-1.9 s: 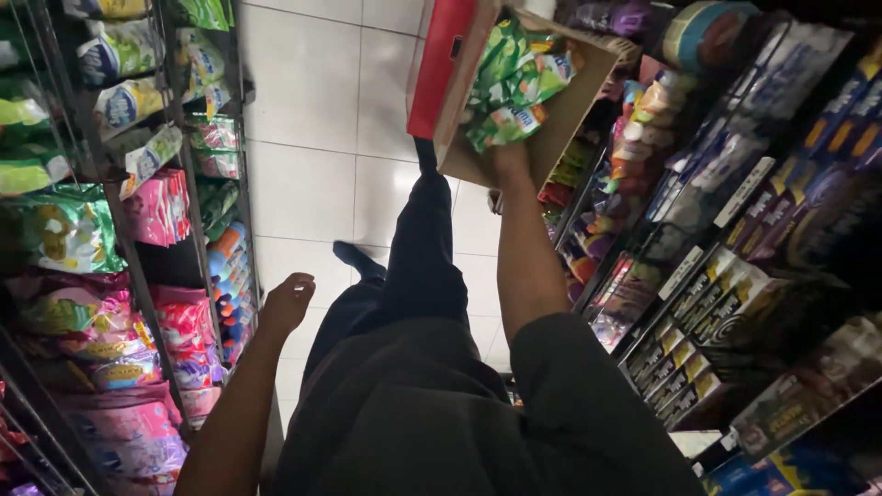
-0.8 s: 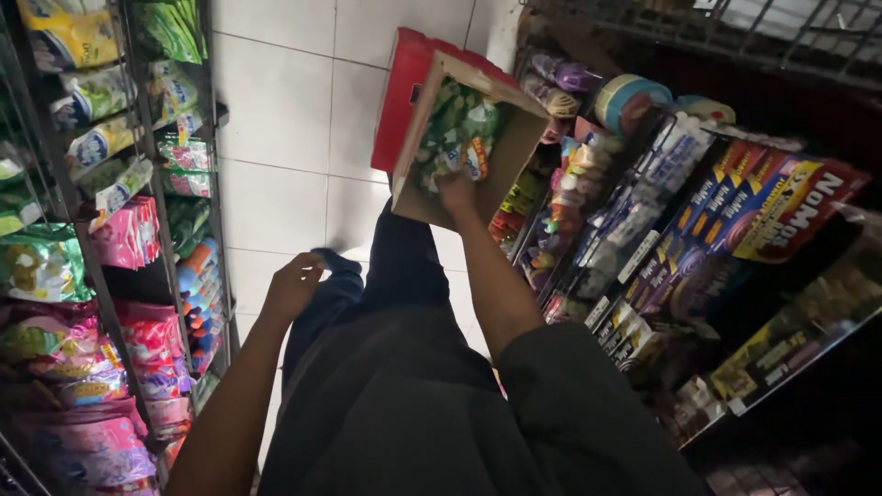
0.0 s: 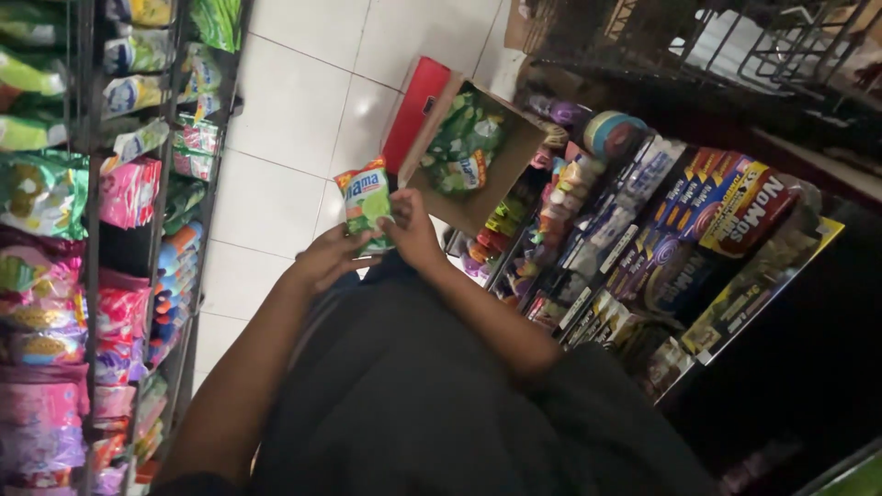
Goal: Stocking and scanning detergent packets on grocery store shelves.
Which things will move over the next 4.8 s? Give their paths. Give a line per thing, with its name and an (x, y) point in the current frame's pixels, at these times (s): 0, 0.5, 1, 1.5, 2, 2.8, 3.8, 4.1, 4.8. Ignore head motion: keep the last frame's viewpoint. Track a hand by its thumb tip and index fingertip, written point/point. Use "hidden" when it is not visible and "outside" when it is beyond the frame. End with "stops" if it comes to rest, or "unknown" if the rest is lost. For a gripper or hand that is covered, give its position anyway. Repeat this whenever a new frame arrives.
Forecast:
green Mama dish soap pouch: (365, 204) (226, 375) outside outside outside outside outside outside outside
left hand: (364, 232)/(374, 223) (289, 289)/(299, 278) (191, 489)/(156, 471) outside outside outside outside outside outside
right hand: (380, 221)/(395, 197) (315, 318)/(303, 285) outside/(174, 489) outside outside outside outside outside outside

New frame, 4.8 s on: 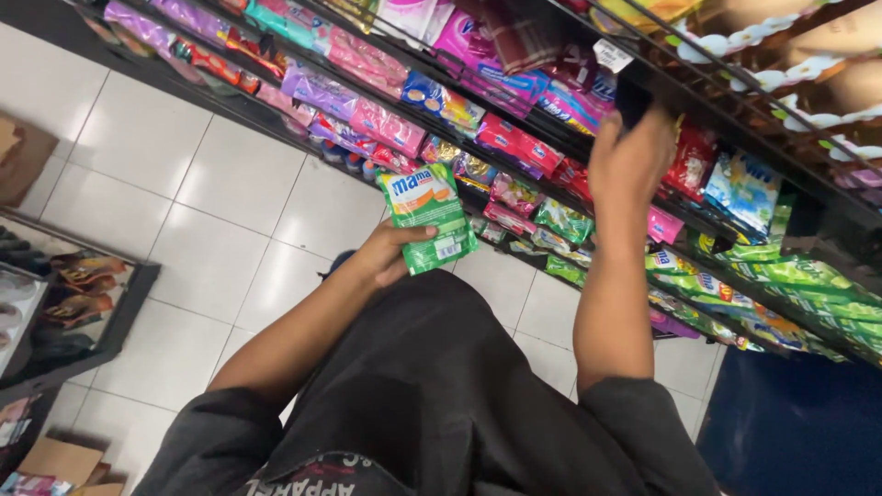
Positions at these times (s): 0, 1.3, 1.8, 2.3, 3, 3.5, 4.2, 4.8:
green Mama dish soap pouch: (427, 216) (362, 235) (391, 209) (439, 194) (464, 233) (523, 312) (760, 428) outside
black handheld barcode scanner: (631, 102) (425, 339) (463, 304) (600, 131) (605, 97) stops
left hand: (434, 233)/(447, 203) (339, 219)/(389, 217) (373, 195)/(418, 191) (394, 172)/(450, 171) (459, 229)/(438, 197) (506, 310)/(509, 289) (723, 461)/(755, 420) unknown
right hand: (608, 119)/(646, 102) (407, 376)/(416, 357) (447, 337)/(452, 329) (569, 180)/(607, 156) (458, 267)/(477, 220) (519, 325)/(509, 311) (762, 443)/(752, 424) outside

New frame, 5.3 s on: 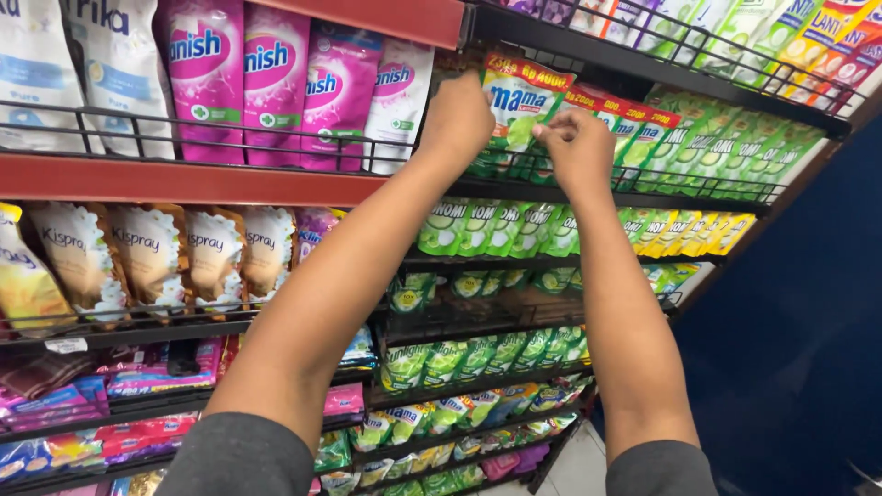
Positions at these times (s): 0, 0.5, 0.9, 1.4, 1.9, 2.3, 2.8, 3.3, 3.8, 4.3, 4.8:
left hand: (489, 97)/(476, 94) (490, 119)/(486, 93) (485, 116)/(488, 103) unknown
right hand: (536, 131)/(549, 133) (545, 147)/(569, 134) (553, 147)/(579, 135) (611, 354)/(618, 354) outside outside outside outside outside outside outside

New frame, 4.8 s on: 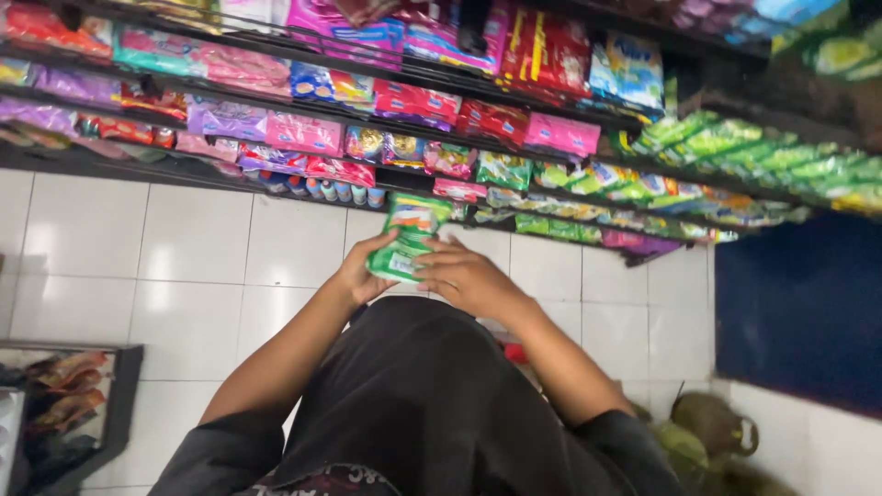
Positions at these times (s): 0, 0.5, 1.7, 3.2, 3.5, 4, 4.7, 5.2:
green Mama dish soap pouch: (408, 238) (364, 219) (306, 209) (327, 245) (350, 228) (507, 201) outside hidden
black handheld barcode scanner: (473, 25) (476, 0) (411, 260) (471, 9) (491, 30) stops
left hand: (393, 228)/(419, 224) (383, 241)/(377, 205) (293, 215)/(313, 191) (327, 254)/(335, 226) (347, 238)/(359, 210) (480, 234)/(461, 190) outside unknown
right hand: (430, 275)/(420, 261) (459, 10)/outside (420, 299)/(423, 292) (455, 45)/(460, 30) (386, 255)/(374, 209) (503, 233)/(508, 202) outside outside

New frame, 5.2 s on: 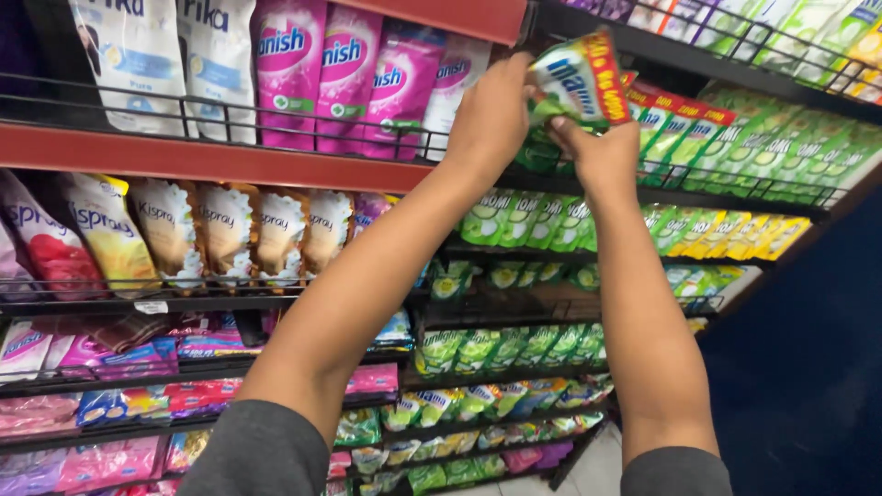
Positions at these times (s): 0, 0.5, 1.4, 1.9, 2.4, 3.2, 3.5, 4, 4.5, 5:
green Mama dish soap pouch: (572, 99) (538, 103) (526, 97) (525, 99) hidden hidden hidden hidden hidden hidden
left hand: (526, 86)/(525, 66) (515, 91)/(495, 58) (503, 138)/(501, 129) (502, 147)/(500, 140) unknown
right hand: (556, 123)/(569, 104) (553, 120)/(566, 113) (566, 106)/(566, 109) (566, 101)/(570, 120) (503, 293)/(506, 297) outside outside outside outside outside

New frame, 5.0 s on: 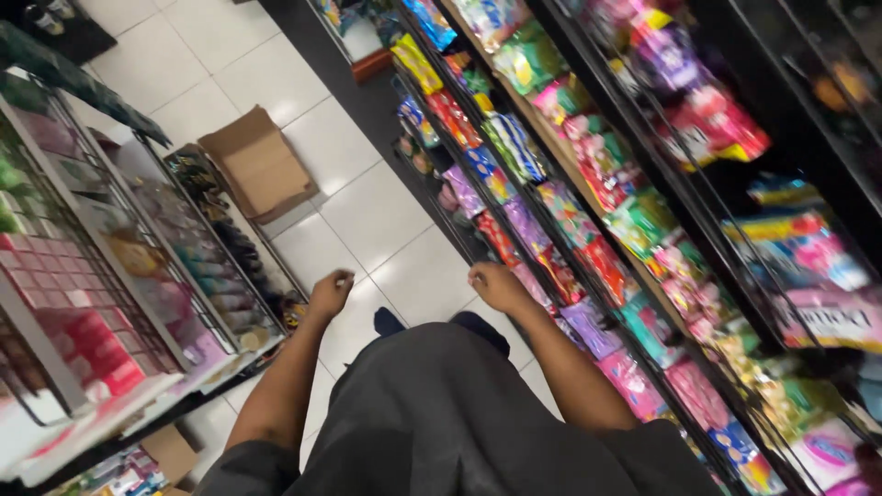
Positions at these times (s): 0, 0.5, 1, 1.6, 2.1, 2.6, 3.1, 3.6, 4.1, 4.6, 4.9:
green detergent sachets: (528, 62) (528, 62) (535, 63) (523, 49) (520, 33) (526, 55) (523, 54) (510, 33) (502, 7) stops
left hand: (353, 278)/(350, 274) (435, 111)/(443, 102) (512, 10)/outside (491, 8)/outside (479, 7)/outside (537, 63)/(562, 47) (543, 60)/(556, 53) (494, 10)/outside outside outside outside
right hand: (472, 282)/(473, 279) (482, 104)/(485, 96) (517, 45)/(541, 28) (506, 38)/(532, 16) (540, 67)/(561, 65) (550, 95)/(583, 86) (527, 78)/(558, 54) (523, 53)/(543, 45) outside/(440, 0) (413, 0)/(420, 5) (402, 10)/(409, 18)

